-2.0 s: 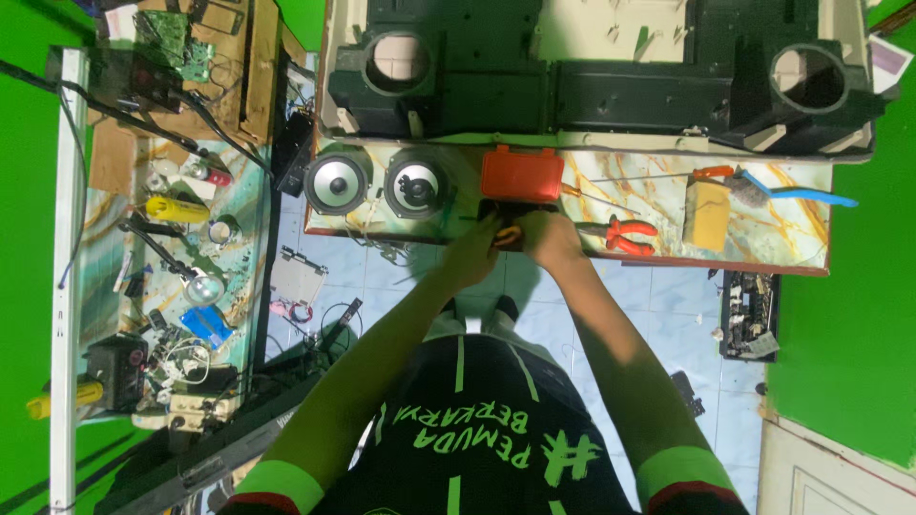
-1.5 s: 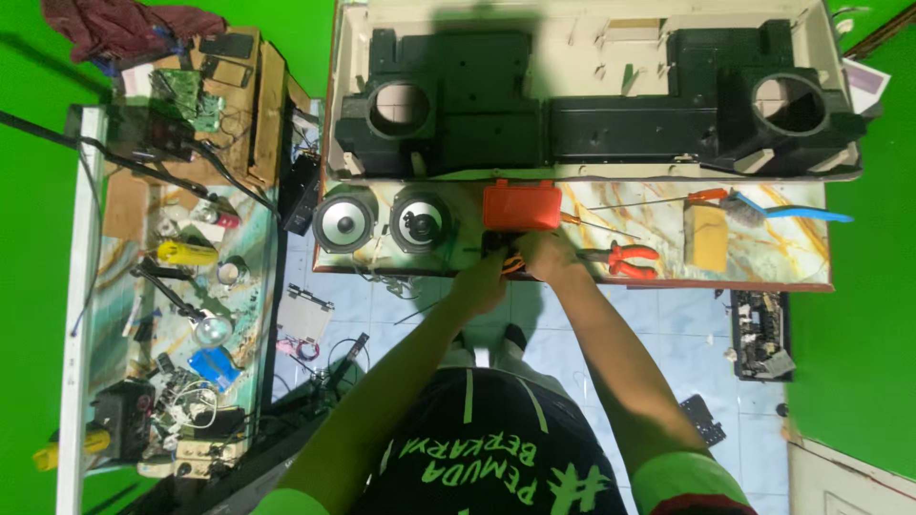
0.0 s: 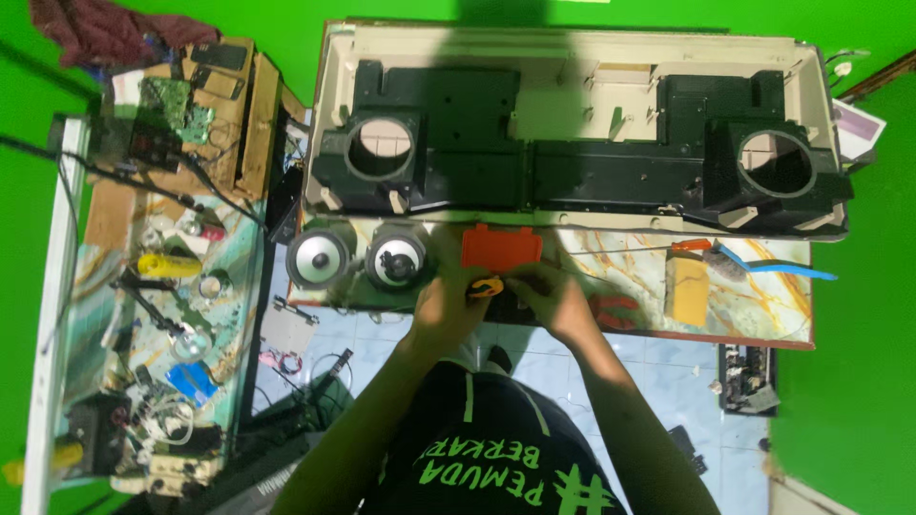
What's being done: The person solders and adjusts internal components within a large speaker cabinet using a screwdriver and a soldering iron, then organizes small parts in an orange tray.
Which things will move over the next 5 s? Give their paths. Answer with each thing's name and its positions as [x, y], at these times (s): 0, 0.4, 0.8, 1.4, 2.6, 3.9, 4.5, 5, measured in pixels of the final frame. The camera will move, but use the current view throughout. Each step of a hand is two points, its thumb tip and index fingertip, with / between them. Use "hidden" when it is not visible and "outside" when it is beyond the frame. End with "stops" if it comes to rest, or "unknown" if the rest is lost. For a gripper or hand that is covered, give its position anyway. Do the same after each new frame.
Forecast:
orange and black long screwdriver: [485, 288] [453, 196] [499, 169] [587, 175] [622, 177] [712, 215] [709, 208] [713, 206]
left hand: [493, 285]/[485, 271] [474, 204]/[484, 205] [515, 188]/[526, 187] [523, 200]/[526, 187] [524, 242]/[527, 235] [513, 227]/[521, 223] [513, 230]/[520, 227] [517, 233]/[525, 230]
right hand: [514, 288]/[512, 280] [507, 263]/[506, 258] [505, 261]/[499, 249] [520, 254]/[517, 247] [546, 245]/[538, 241] [572, 224]/[567, 218] [567, 224]/[561, 220] [574, 227]/[569, 224]

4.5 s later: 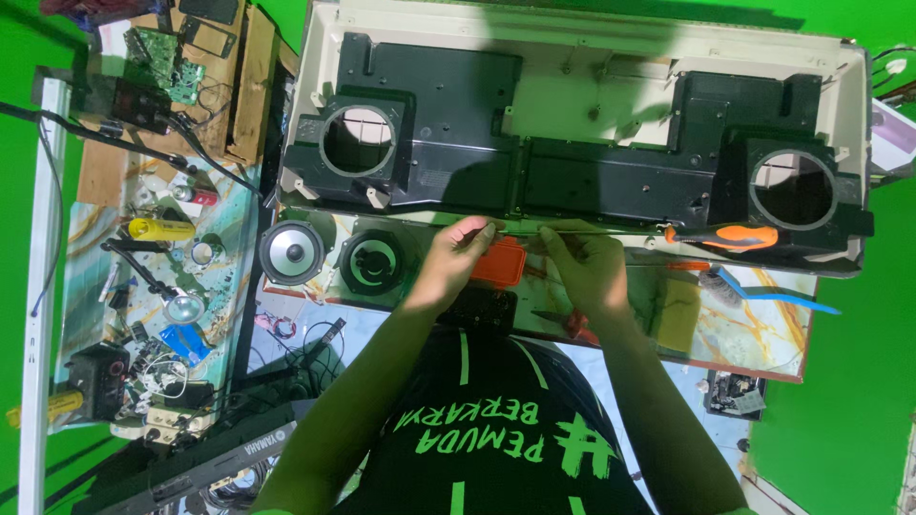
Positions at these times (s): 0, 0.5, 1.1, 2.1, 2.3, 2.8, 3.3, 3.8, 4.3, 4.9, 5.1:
orange and black long screwdriver: [701, 236] [707, 233] [716, 244] [645, 178] [641, 182] [637, 184] [636, 192] [631, 194] [617, 187] [587, 175] [580, 176]
left hand: [492, 231]/[501, 226] [496, 235]/[506, 230] [474, 215]/[479, 196] [498, 196]/[503, 155] stops
right hand: [545, 235]/[541, 228] [553, 239]/[550, 232] [564, 233]/[562, 226] [541, 174]/[545, 170] [540, 176]/[544, 171] [539, 178]/[541, 171] [540, 182]/[543, 177] [536, 185]/[537, 181] [534, 179]/[535, 172] [528, 178]/[529, 170] [525, 177]/[526, 169]

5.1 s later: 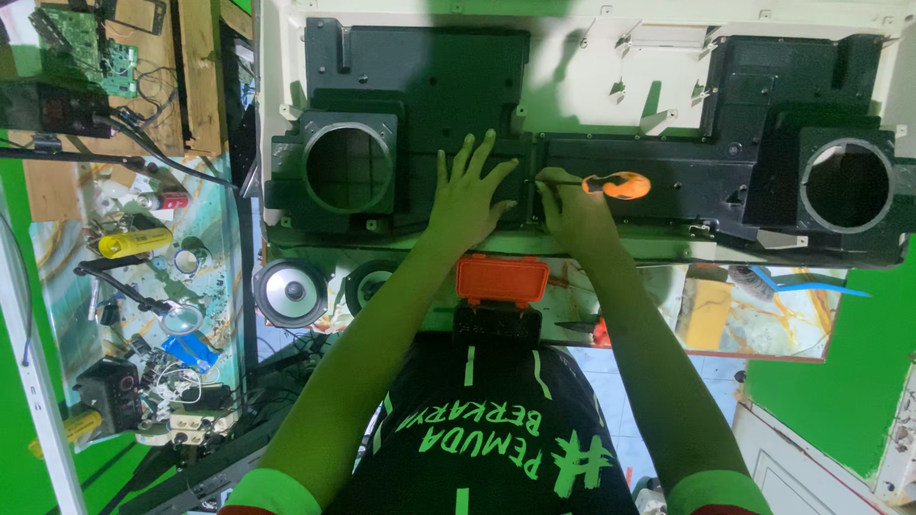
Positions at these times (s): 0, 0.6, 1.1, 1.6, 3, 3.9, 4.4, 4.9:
orange and black long screwdriver: [607, 185] [599, 177] [601, 168] [581, 167] [567, 192] [559, 188] [564, 186] [573, 183]
left hand: [510, 209]/[513, 161] [511, 209]/[515, 161] [510, 209]/[513, 161] [593, 224]/[585, 156] [559, 206]/[557, 171] [563, 203]/[550, 164] [557, 200]/[555, 156] [562, 198]/[566, 171]
right hand: [542, 188]/[543, 177] [538, 187]/[540, 177] [535, 183]/[543, 181] [556, 172]/[547, 164] [561, 199]/[581, 180] [570, 203]/[577, 171] [582, 203]/[567, 161] [578, 199]/[568, 156]

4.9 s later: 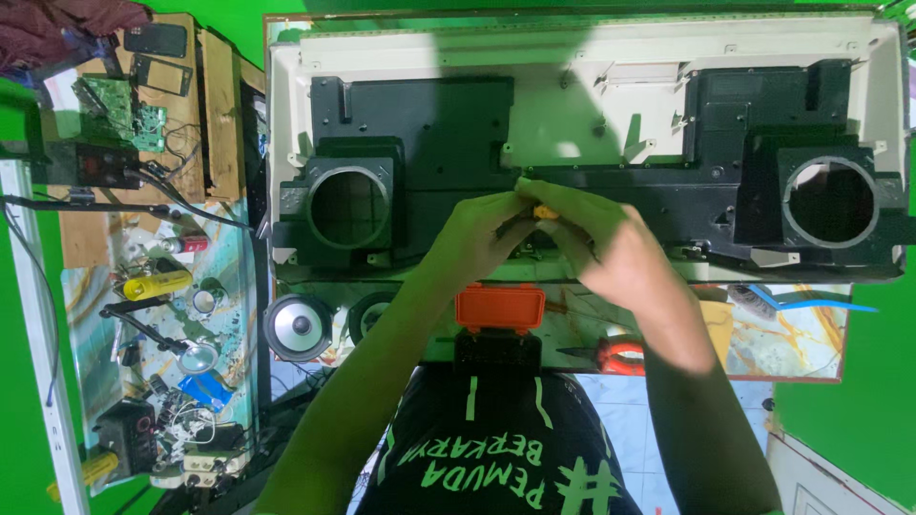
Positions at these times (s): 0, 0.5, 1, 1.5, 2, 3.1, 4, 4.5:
orange and black long screwdriver: [544, 212] [554, 209] [546, 194] [539, 200] [541, 208] [541, 211] [507, 240] [488, 310]
left hand: [538, 226]/[540, 201] [544, 219]/[557, 190] [534, 212]/[541, 199] [530, 214]/[537, 197] [533, 221]/[545, 203] [533, 225]/[541, 204] [518, 268]/[506, 262] [495, 335]/[492, 321]
right hand: [547, 226]/[535, 188] [581, 233]/[570, 200] [548, 211]/[533, 175] [550, 218]/[539, 185] [572, 233]/[550, 194] [565, 250]/[569, 212] [570, 274]/[572, 288] [540, 343]/[545, 341]

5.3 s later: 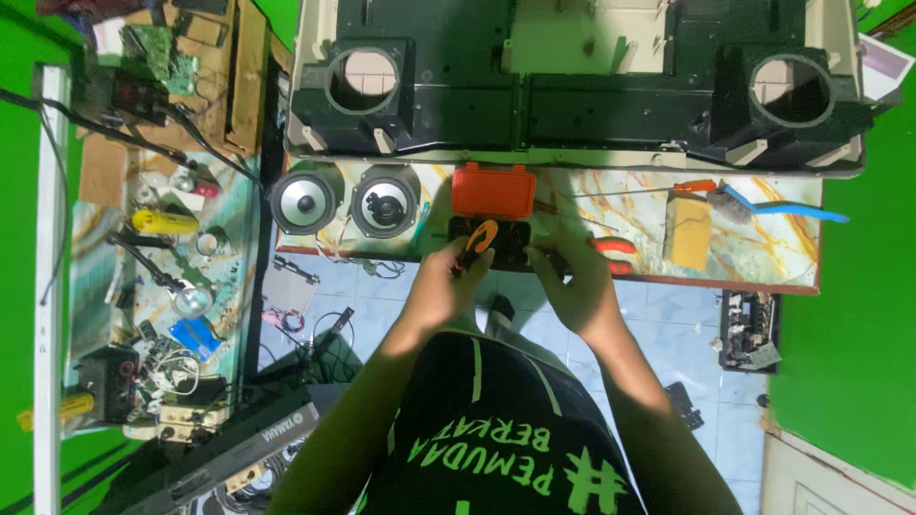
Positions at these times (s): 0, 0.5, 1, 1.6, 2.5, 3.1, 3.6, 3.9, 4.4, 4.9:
orange and black long screwdriver: [478, 240] [480, 226] [489, 222] [486, 215] [481, 220] [468, 250] [445, 235] [469, 209] [537, 162] [644, 131]
left hand: [488, 258]/[486, 253] [480, 244]/[477, 243] [482, 240]/[486, 249] [483, 231]/[487, 243] [487, 231]/[490, 234] [452, 237]/[462, 232] [437, 214]/[449, 239] [458, 202]/[462, 216] [513, 160]/[515, 169] [520, 179]/[513, 174]
right hand: [532, 253]/[535, 245] [514, 254]/[518, 254] [510, 237]/[512, 237] [512, 241]/[508, 240] [489, 242]/[486, 234] [477, 248]/[475, 229] [452, 239]/[451, 230] [472, 217]/[475, 216] [482, 248]/[483, 231] [534, 182]/[528, 180]

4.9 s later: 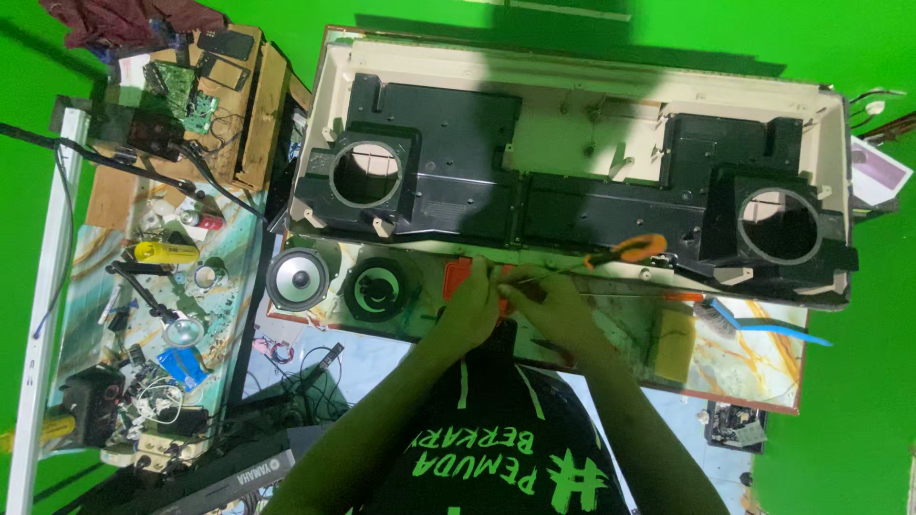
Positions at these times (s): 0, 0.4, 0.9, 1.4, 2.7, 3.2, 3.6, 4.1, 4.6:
orange and black long screwdriver: [613, 255] [662, 221] [649, 203] [627, 252] [637, 233] [643, 227] [647, 222] [649, 218] [633, 165]
left hand: [497, 276]/[491, 268] [499, 228]/[496, 231] [499, 198]/[499, 206] [498, 194]/[506, 193] [502, 196]/[507, 198] [500, 197]/[504, 200] [499, 199]/[505, 202] [492, 181]/[493, 171] [501, 178]/[492, 147]
right hand: [507, 289]/[502, 283] [538, 235]/[534, 232] [522, 202]/[527, 199] [521, 201]/[521, 194] [522, 201]/[526, 200] [523, 204]/[521, 198] [524, 202]/[523, 197] [533, 188]/[534, 182] [531, 156]/[537, 152]

